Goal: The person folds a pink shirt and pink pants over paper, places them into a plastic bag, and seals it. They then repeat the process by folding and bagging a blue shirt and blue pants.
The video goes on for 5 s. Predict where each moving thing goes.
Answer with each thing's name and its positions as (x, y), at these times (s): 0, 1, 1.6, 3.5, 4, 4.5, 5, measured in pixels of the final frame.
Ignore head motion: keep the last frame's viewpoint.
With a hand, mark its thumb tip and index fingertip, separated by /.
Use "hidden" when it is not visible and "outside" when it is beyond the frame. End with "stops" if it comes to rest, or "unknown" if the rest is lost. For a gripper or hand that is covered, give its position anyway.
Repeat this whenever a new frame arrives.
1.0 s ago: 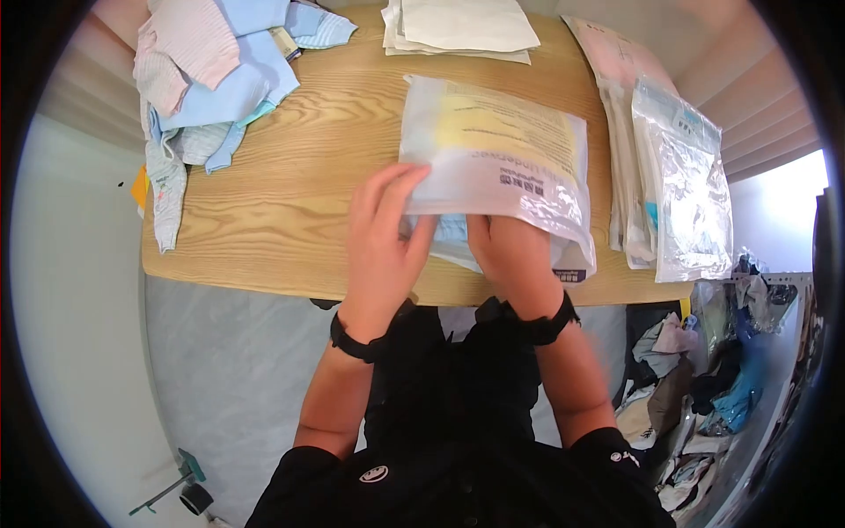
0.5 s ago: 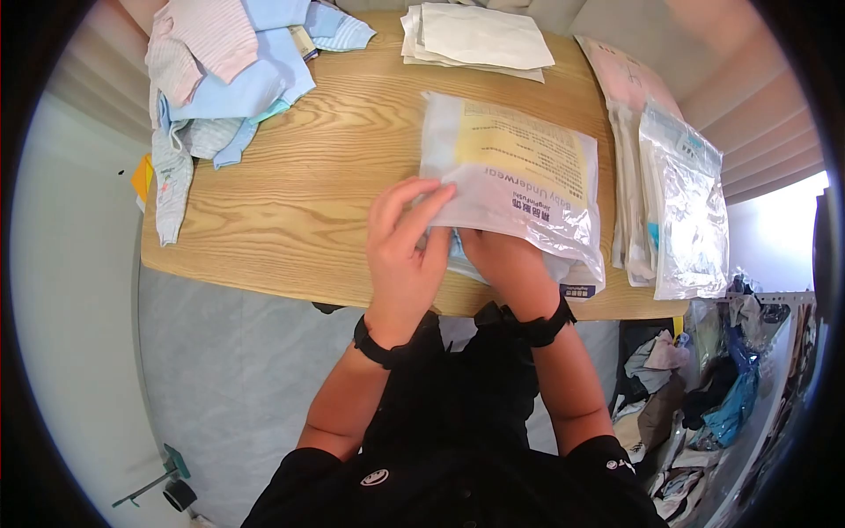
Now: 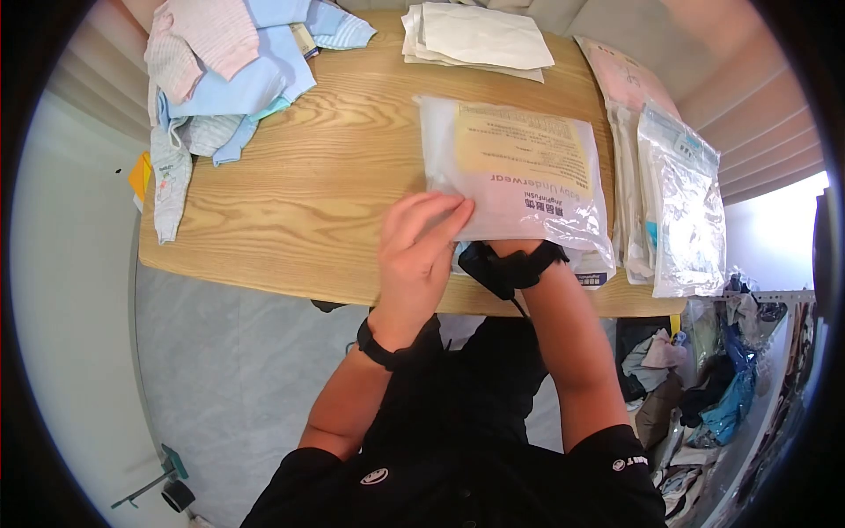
translucent plastic bag with yellow label: (515, 178) (502, 166) (493, 163) (469, 161) (477, 166) (499, 192) (469, 176)
folded light blue baby clothes: hidden hidden hidden hidden hidden (480, 188) (399, 212)
left hand: (445, 232)/(470, 203) (414, 231)/(443, 202) (414, 228)/(439, 198) (406, 233)/(418, 190) (420, 228)/(429, 197) (414, 129)/(404, 116) (513, 233)/(523, 215)

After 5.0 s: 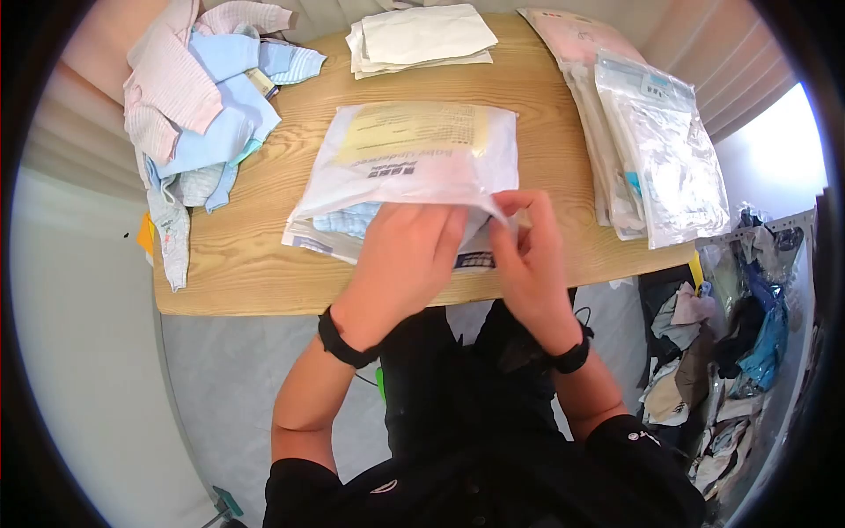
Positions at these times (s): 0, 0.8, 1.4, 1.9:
translucent plastic bag with yellow label: (412, 172) (433, 188) (442, 190) (445, 201)
left hand: (463, 215)/(469, 195) (485, 223)/(490, 188) (477, 253)/(487, 209) (394, 305)/(403, 277)
right hand: (498, 226)/(500, 206) (483, 279)/(513, 211) (498, 285)/(514, 213) (494, 288)/(488, 248)

